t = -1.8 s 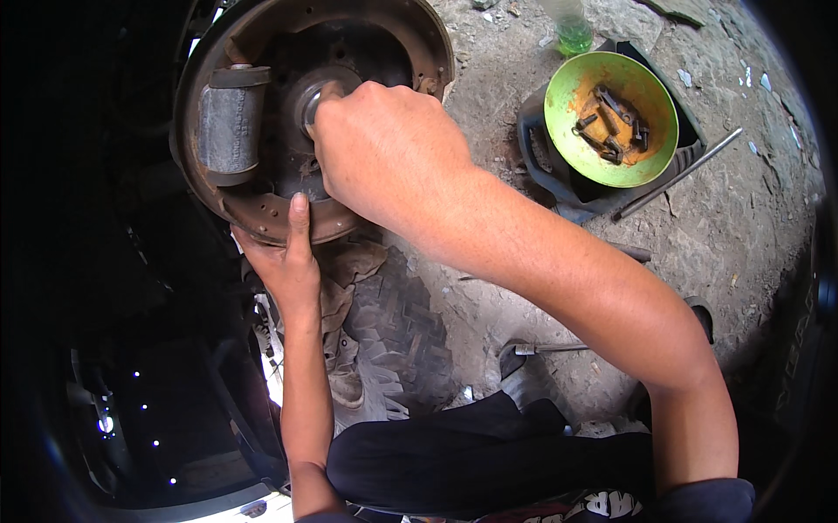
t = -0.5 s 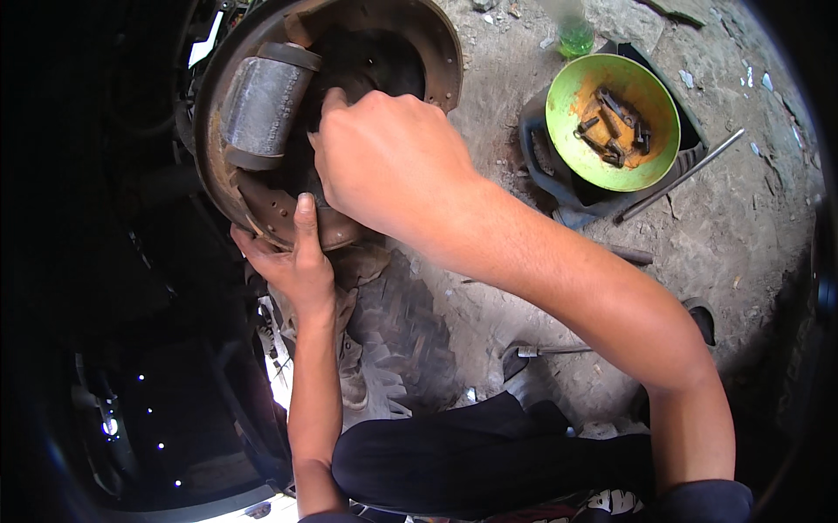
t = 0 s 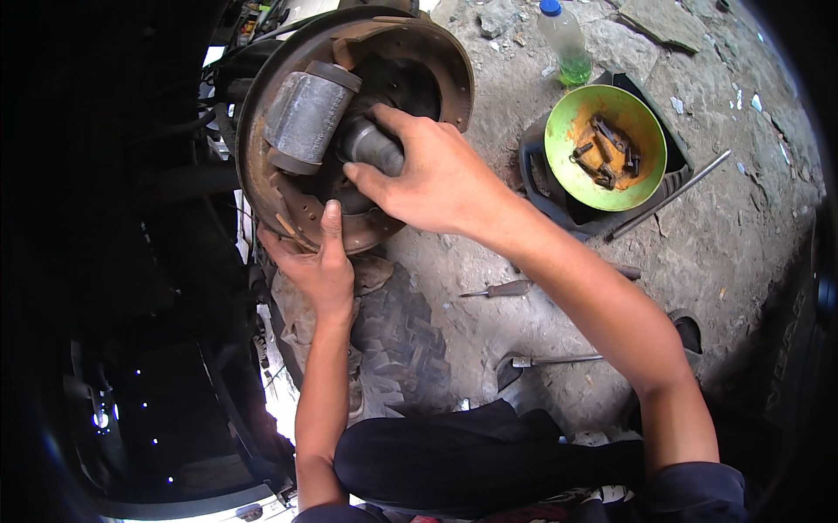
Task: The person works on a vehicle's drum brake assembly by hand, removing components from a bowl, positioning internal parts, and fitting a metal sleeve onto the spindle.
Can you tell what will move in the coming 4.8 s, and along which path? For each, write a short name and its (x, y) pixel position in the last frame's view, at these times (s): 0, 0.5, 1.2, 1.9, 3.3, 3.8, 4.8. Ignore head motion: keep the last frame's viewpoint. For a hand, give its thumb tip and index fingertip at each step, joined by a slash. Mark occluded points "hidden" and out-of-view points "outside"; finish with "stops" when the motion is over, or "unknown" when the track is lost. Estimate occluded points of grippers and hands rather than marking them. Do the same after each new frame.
drum brake backing plate assembly with spindle: (356, 133) (355, 135) (354, 137) (345, 138) (342, 132) (343, 135) (341, 141)
left hand: (330, 205)/(283, 196) (329, 204)/(281, 197) (335, 171)/(220, 132) (313, 136)/(253, 94) (304, 135)/(235, 104) (315, 119)/(218, 93) (309, 194)/(269, 183)

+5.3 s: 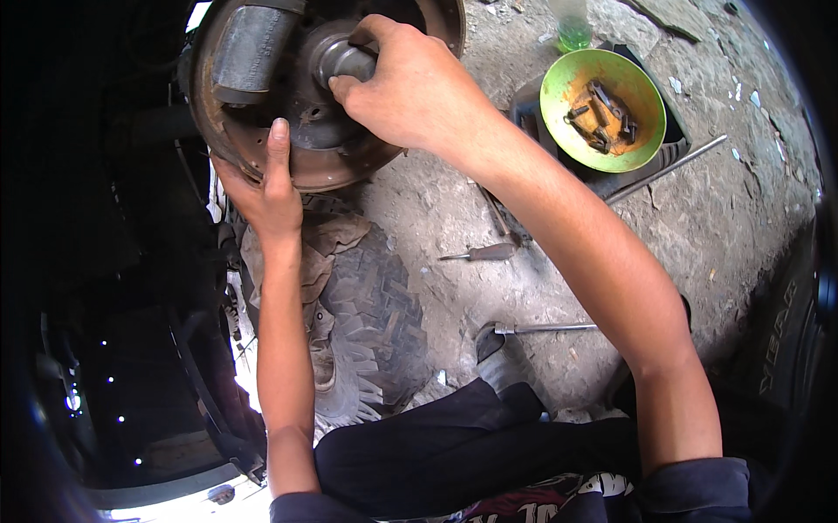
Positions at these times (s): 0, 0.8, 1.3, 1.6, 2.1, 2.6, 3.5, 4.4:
drum brake backing plate assembly with spindle: (327, 68) (329, 70) (325, 63) (320, 65) (338, 65) (330, 66) (345, 66) (347, 63)
left hand: (283, 121)/(238, 110) (284, 122)/(238, 111) (318, 173)/(335, 166) (353, 53)/(391, 51) (361, 56)/(387, 76) (346, 58)/(401, 38) (362, 46)/(394, 49) (364, 43)/(397, 45)
right hand: (341, 86)/(369, 36) (342, 86)/(365, 41) (342, 59)/(374, 40) (352, 46)/(374, 20) outside outside/(398, 12) (634, 121)/(626, 112) (636, 132)/(634, 117)

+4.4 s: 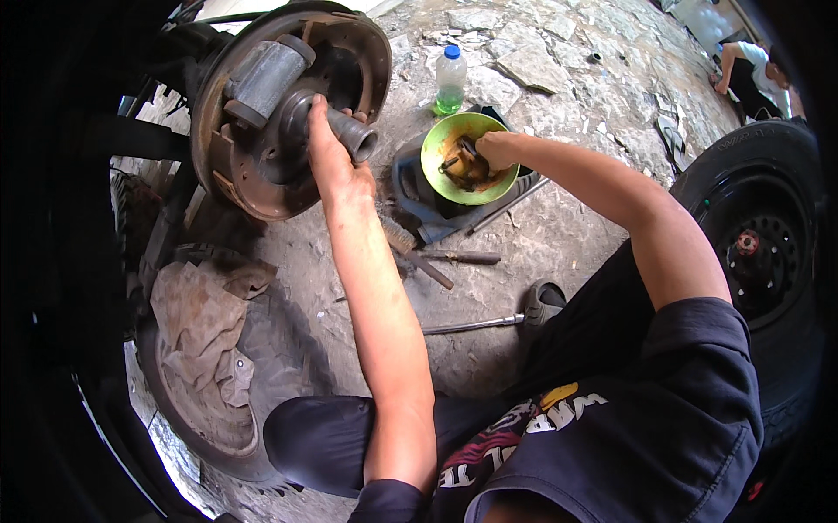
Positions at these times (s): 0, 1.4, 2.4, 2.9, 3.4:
left hand: (314, 98)/(330, 104) (313, 95)/(340, 108) (318, 93)/(342, 106) (321, 89)/(350, 103) (314, 93)/(339, 107)
right hand: (496, 172)/(494, 161) (410, 267)/(407, 256) (456, 173)/(457, 167) (462, 277)/(460, 259) (474, 214)/(458, 221)

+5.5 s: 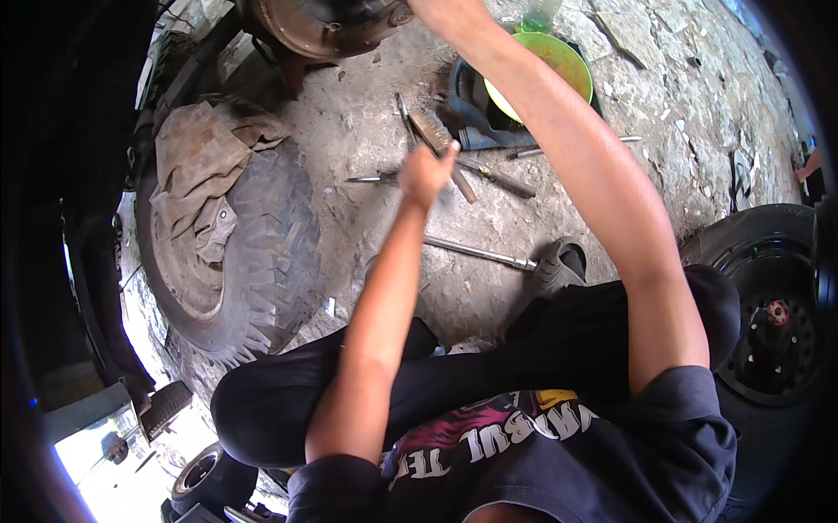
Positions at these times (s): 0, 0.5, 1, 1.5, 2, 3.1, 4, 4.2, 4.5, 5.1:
drum brake backing plate assembly with spindle: (330, 18) (349, 17) (347, 24) (357, 29) hidden hidden (335, 36) (347, 35) (359, 26) outside
wooden-handled wire brush: (443, 156) (420, 147) (369, 156) (374, 162) stops
chrome socket wrench: (474, 251) (474, 251) (474, 251) (474, 251) (468, 247) (445, 237) stops
small hammer: (495, 177) (495, 177) (495, 177) (495, 177) (495, 177) (495, 177) (481, 215) (469, 207) stops
left hand: (454, 152)/(428, 157) (417, 159)/(425, 167) (380, 164)/(379, 169) (457, 215)/(442, 199) (479, 255)/(475, 241) (467, 191)/(461, 180) (476, 222)/(469, 204) (479, 211)/(462, 193) (490, 149)/(472, 129) (439, 83)/(433, 79)

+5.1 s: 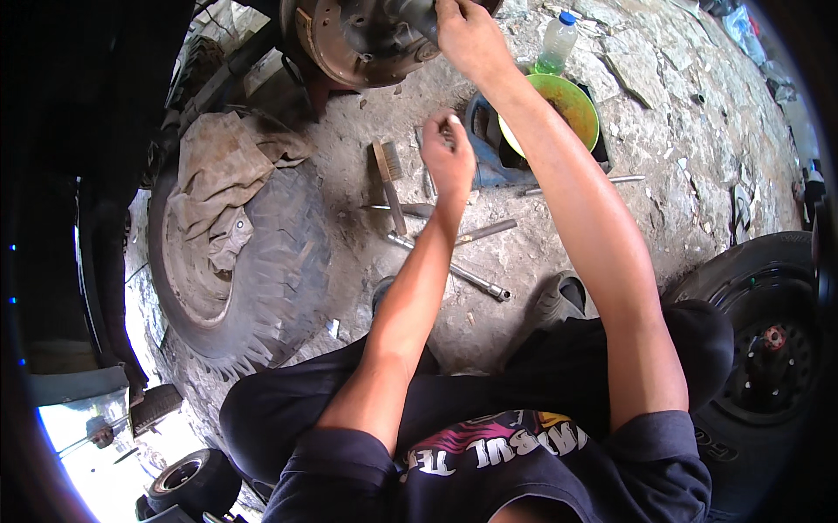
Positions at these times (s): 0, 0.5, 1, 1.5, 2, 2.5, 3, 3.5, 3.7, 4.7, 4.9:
drum brake backing plate assembly with spindle: (380, 24) outside outside outside outside outside outside stops
flat dark forked metal brake part: (448, 133) (421, 95) (380, 43) (413, 121) (426, 151) hidden hidden hidden hidden hidden hidden
left hand: (453, 119)/(448, 116) (371, 75)/(372, 59) (364, 61)/(381, 39) (404, 117)/(406, 117) (446, 158)/(440, 162) (452, 130)/(453, 121) (377, 99)/(400, 98) (348, 74)/(381, 68) (349, 23)/(387, 21) (356, 16)/(386, 21) (355, 17)/(396, 14)
right hand: outside/(444, 2) outside/(432, 13) outside/(433, 13) (436, 0)/(432, 17) outside/(431, 8) (419, 4)/(420, 25) (409, 12)/(420, 28) (407, 23)/(422, 32) (408, 17)/(424, 28) (400, 28)/(419, 32) (403, 23)/(422, 28)

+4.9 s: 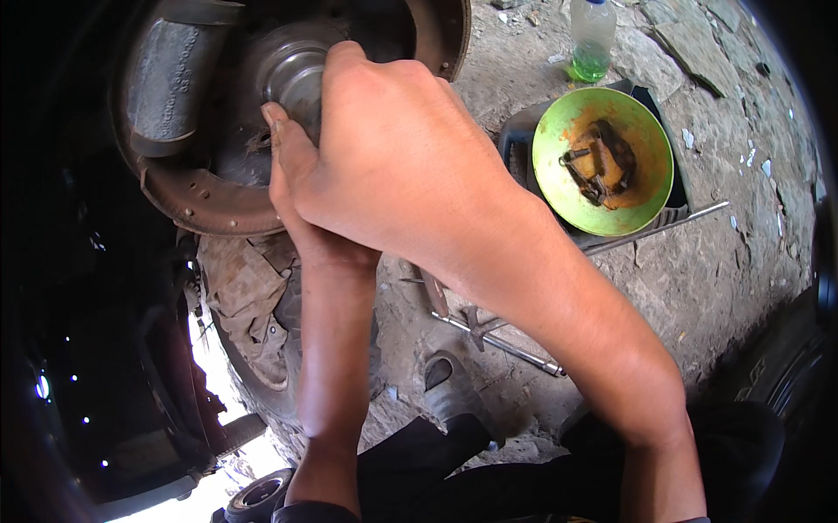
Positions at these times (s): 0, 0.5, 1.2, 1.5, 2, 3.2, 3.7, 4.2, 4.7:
flat dark forked metal brake part: hidden (377, 203) (308, 206) (303, 206) hidden (368, 196) (360, 173) hidden hidden
thin metal pin: hidden hidden hidden (283, 157) (279, 119) (287, 154) hidden hidden hidden
left hand: (256, 139)/(321, 93) (325, 214)/(348, 172) (261, 220)/(278, 178) (253, 214)/(258, 181) (307, 146)/(284, 137) (306, 168)/(310, 133) (287, 122)/(301, 102) (257, 83)/(273, 69) (253, 68)/(272, 72)
right hand: (307, 133)/(353, 111) (287, 95)/(372, 95) (303, 77)/(374, 70) (305, 75)/(373, 72) (308, 81)/(374, 75) (312, 81)/(372, 76) (310, 82)/(371, 79) (303, 87)/(369, 75) (304, 87)/(369, 74)

